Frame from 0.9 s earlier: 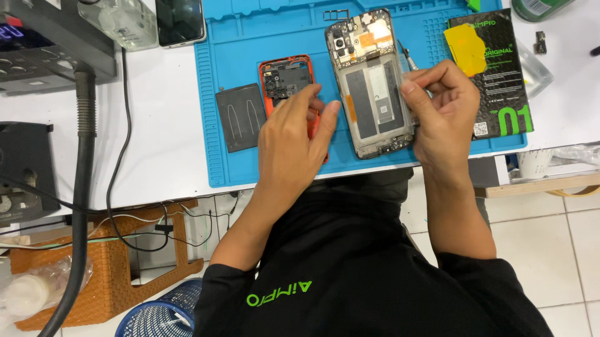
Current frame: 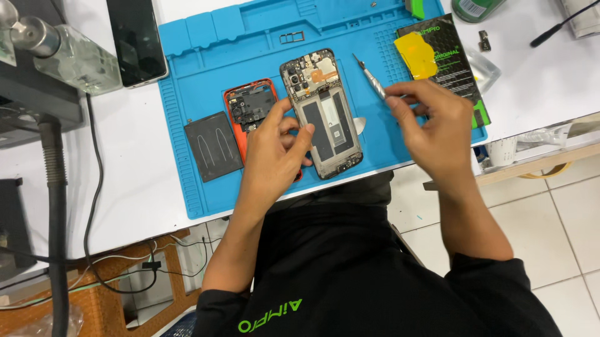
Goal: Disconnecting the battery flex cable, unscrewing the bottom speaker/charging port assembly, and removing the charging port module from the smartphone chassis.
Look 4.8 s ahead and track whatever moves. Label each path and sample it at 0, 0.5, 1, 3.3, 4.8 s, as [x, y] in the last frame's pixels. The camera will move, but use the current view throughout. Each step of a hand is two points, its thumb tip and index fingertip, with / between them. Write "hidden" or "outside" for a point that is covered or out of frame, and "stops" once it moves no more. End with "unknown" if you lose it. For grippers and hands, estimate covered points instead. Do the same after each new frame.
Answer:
smartphone chassis: [322, 114] [312, 112] [310, 112] [313, 112] [304, 112]
small green plastic tool: [415, 8] [414, 2] outside hidden hidden
left hand: [309, 126]/[292, 98] [303, 125]/[294, 101] [300, 126]/[292, 99] [303, 124]/[295, 102] [295, 130]/[286, 112]
right hand: [392, 97]/[385, 91] [410, 7]/[422, 2] outside outside [328, 114]/[339, 117]

